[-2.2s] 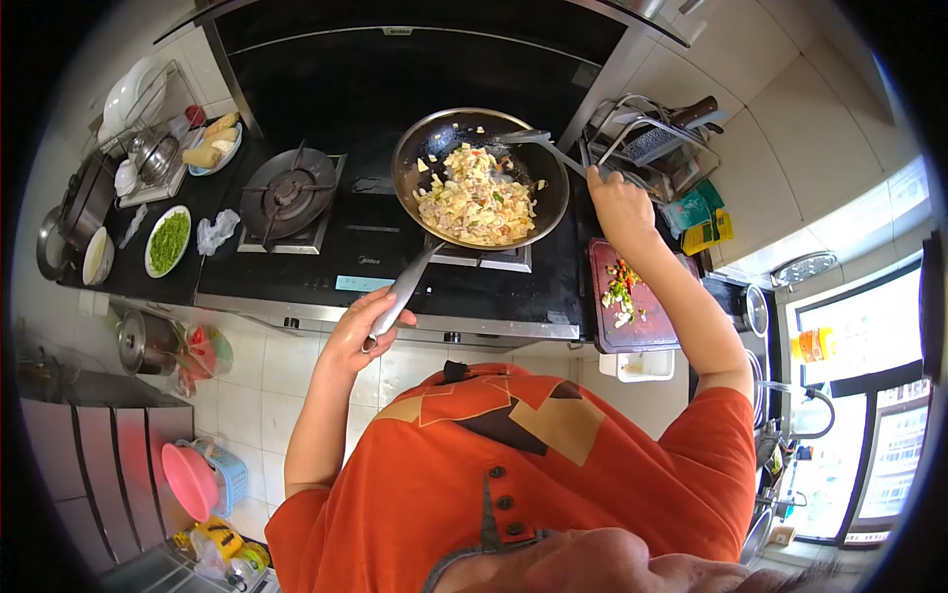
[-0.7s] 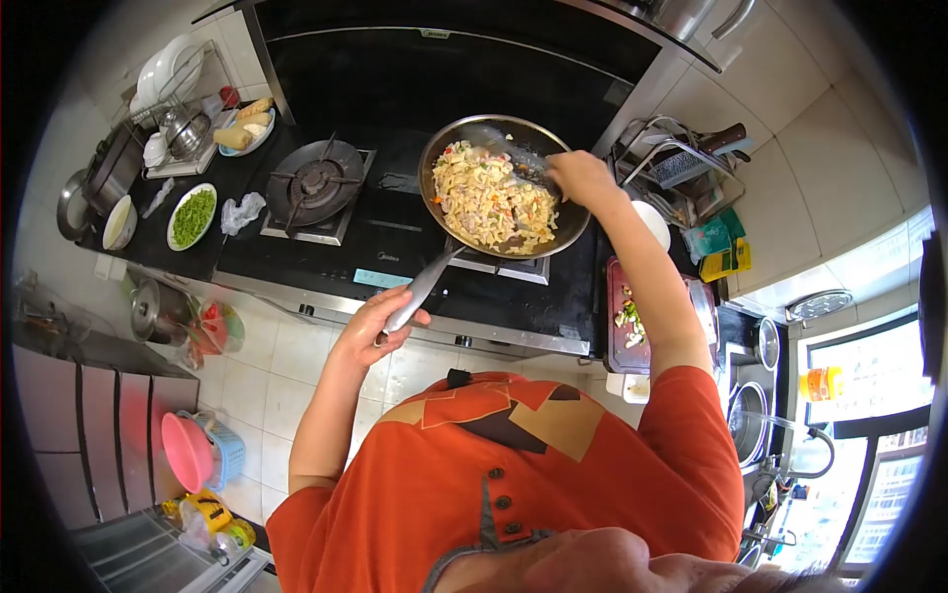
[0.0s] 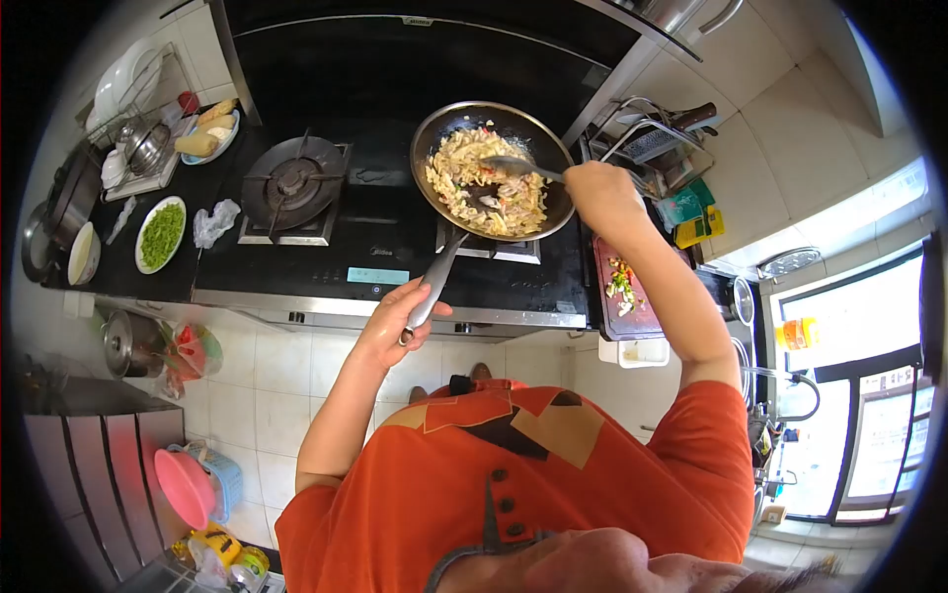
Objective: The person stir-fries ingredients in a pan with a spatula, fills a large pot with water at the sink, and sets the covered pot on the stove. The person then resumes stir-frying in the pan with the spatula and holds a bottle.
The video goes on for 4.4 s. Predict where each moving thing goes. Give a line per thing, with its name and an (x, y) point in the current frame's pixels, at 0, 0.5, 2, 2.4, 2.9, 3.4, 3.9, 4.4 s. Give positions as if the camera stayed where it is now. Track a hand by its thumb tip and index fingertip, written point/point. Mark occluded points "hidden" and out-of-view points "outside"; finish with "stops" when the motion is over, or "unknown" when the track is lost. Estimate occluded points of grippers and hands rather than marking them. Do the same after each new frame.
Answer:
grey spatula: (530, 169) (534, 216) (541, 236) stops
left hand: (424, 285)/(439, 283) (480, 315)/(497, 321) (707, 354)/(701, 359) (719, 368)/(714, 370) (683, 471)/(682, 470) (590, 548)/(595, 547) outside outside/(548, 592)
right hand: (580, 188)/(581, 190) (573, 283)/(573, 264) (691, 409)/(690, 406) (701, 414)/(699, 415) (642, 500)/(640, 502) (543, 578)/(540, 580) outside outside

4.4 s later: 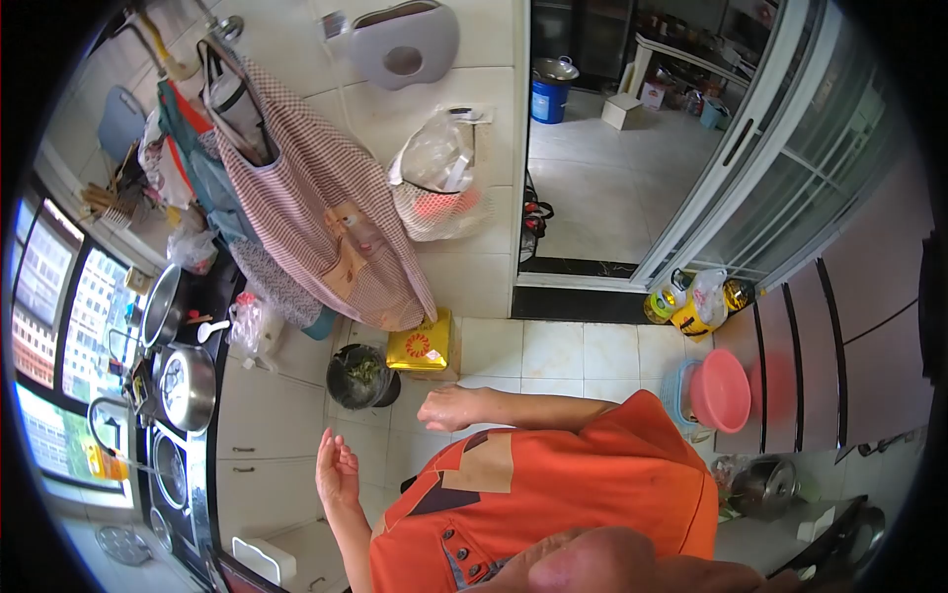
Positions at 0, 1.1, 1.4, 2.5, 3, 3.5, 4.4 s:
left hand: (328, 442)/(327, 430) (287, 557)/(290, 552) (279, 566)/(283, 561) (223, 548)/(227, 546) (226, 572)/(227, 569) (221, 588)/(221, 579) (193, 565)/(199, 566)
right hand: (430, 428)/(436, 420) (341, 504)/(339, 497) (306, 519)/(305, 514) (221, 477)/(222, 475) (216, 516)/(218, 514) (201, 523)/(203, 521) (190, 506)/(193, 507)

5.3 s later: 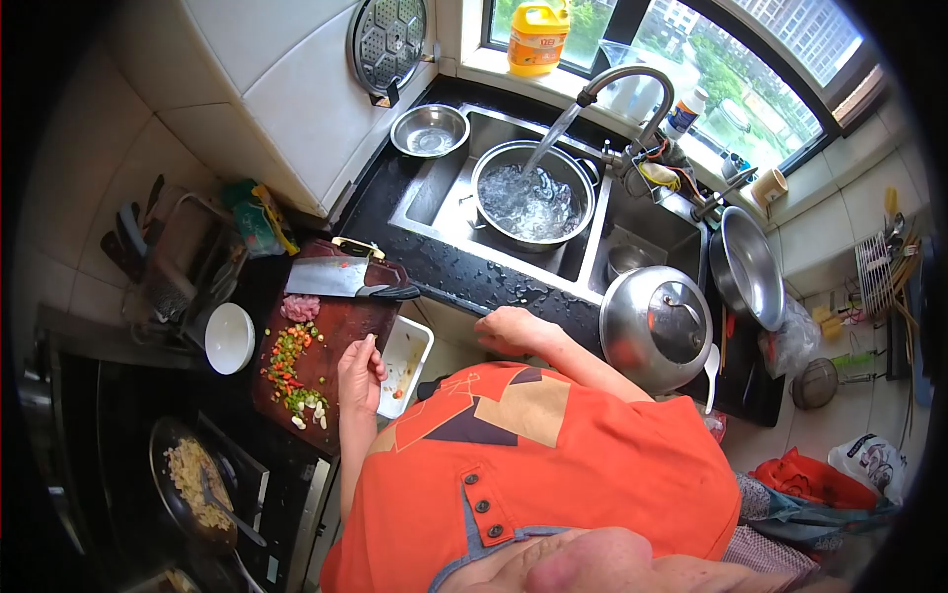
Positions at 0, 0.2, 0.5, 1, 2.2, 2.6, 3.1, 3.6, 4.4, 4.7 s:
left hand: (369, 337)/(368, 348) (370, 337)/(369, 348) (367, 338)/(366, 349) (371, 339)/(369, 350) (366, 349)/(365, 362) (382, 341)/(381, 353) (375, 342)/(378, 354) (435, 263)/(426, 255) (470, 209)/(472, 216) (460, 200)/(465, 207)
right hand: (484, 341)/(490, 336) (482, 345)/(488, 339) (481, 340)/(486, 338) (492, 318)/(489, 282) (524, 268)/(530, 245) (499, 270)/(499, 250) (446, 278)/(446, 271) (560, 227)/(560, 225) (590, 171)/(591, 168) (582, 169)/(589, 165)

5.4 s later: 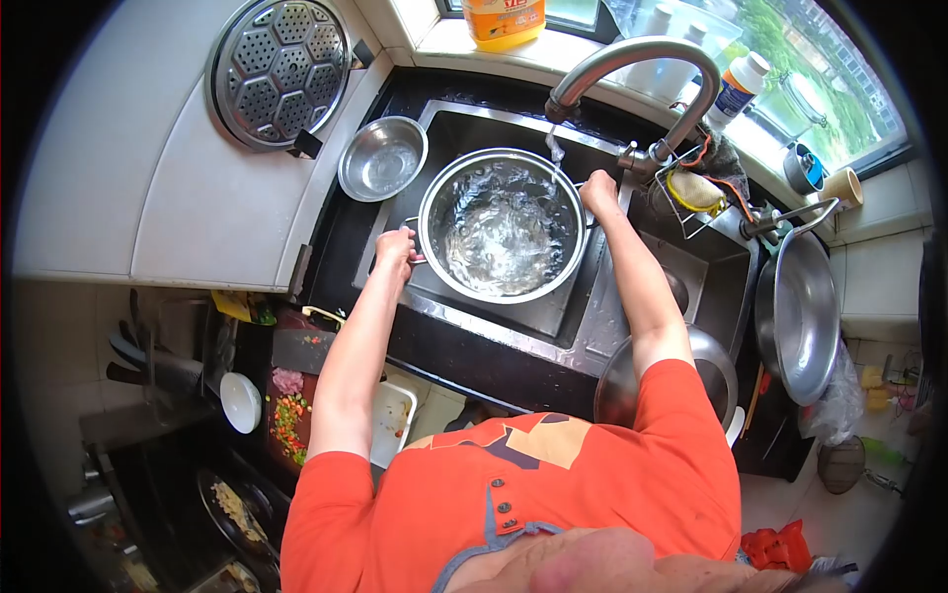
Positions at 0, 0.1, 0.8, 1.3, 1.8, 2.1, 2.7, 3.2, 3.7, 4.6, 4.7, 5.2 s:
large steel pot with two handles: (501, 225) (499, 228) (507, 235) (492, 330) (412, 520) (389, 578) outside outside outside (248, 586) stops
left hand: (407, 226)/(413, 232) (400, 224)/(407, 227) (316, 208)/(362, 219) (293, 388)/(337, 387) (267, 576)/(293, 565) outside outside outside outside outside outside outside
right hand: (584, 188)/(589, 186) (582, 190)/(588, 188) (614, 180)/(618, 192) (626, 223)/(630, 240) (532, 481)/(524, 440) (403, 575)/(389, 542) outside outside outside (229, 588)/(231, 584) (231, 587)/(231, 582) outside

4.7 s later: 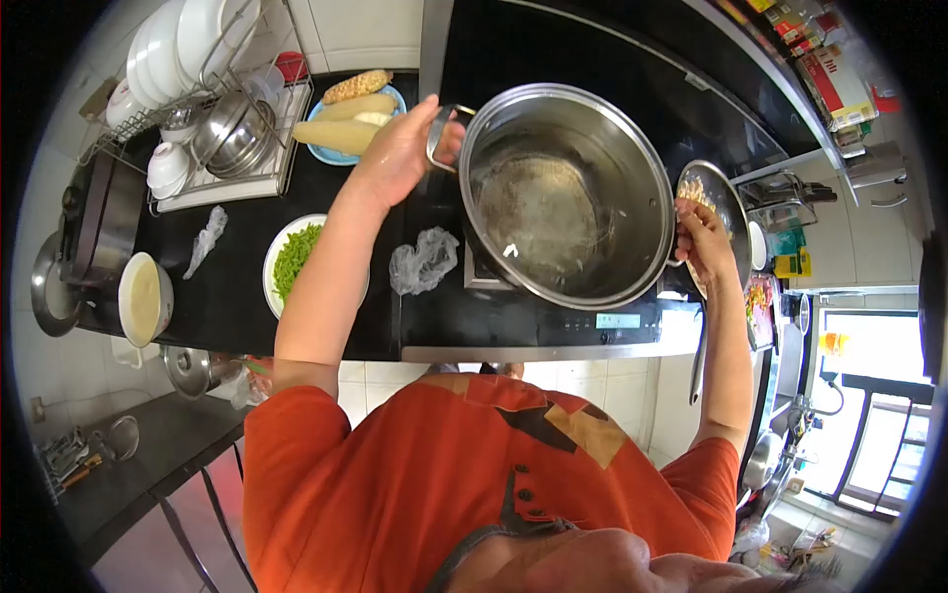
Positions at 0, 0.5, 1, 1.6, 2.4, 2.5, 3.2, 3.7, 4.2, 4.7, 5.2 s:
crumpled clear plastic bag: (424, 261) (437, 278) (217, 311) (211, 293) stops
left hand: (428, 98)/(449, 116) (435, 299)/(437, 288) (244, 340)/(225, 328) (432, 386)/(433, 364) (526, 367)/(525, 364) (523, 364)/(522, 360) (516, 362)/(515, 364) (517, 364)/(514, 363) (508, 362)/(508, 362) (567, 412)/(567, 412) (638, 411)/(634, 406)
right hand: (680, 207)/(673, 204) (643, 334)/(644, 296) (517, 433)/(514, 431) (520, 404)/(508, 406) (520, 355)/(520, 348) (520, 354)/(522, 347) (524, 379)/(549, 369) (527, 387)/(541, 379) (530, 387)/(539, 380) (584, 424)/(583, 420) (648, 426)/(647, 422)

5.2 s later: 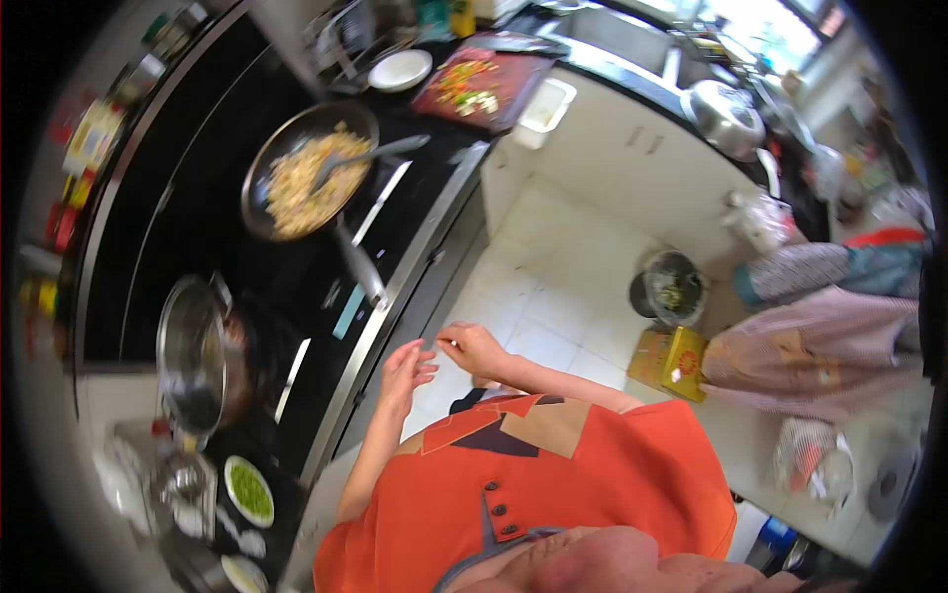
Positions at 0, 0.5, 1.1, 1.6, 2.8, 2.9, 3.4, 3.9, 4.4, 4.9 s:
large steel pot with two handles: (204, 357) (204, 357) (204, 357) (204, 357) (204, 357) (204, 357) (204, 357) (204, 357) (239, 383) (245, 373)
domed steel pot lid: (724, 117) (724, 117) (721, 120) (696, 101) (164, 383) (168, 378) (177, 386) (171, 389) (189, 352) (190, 343)
left hand: (416, 347)/(423, 341) (518, 233)/(524, 224) (648, 144)/(644, 148) (624, 169)/(617, 168) (283, 505)/(277, 481) (271, 494)/(267, 472) (244, 506)/(241, 487) (178, 459)/(174, 455) (166, 418)/(173, 419) (169, 414)/(172, 413)
right hand: (443, 342)/(442, 339) (617, 173)/(618, 172) (738, 99)/(740, 98) (715, 67)/(713, 69) (105, 366)/(110, 352) (111, 367)/(117, 354) (125, 364)/(130, 351) (161, 323)/(173, 308) (216, 274)/(233, 274) (210, 263)/(227, 266)

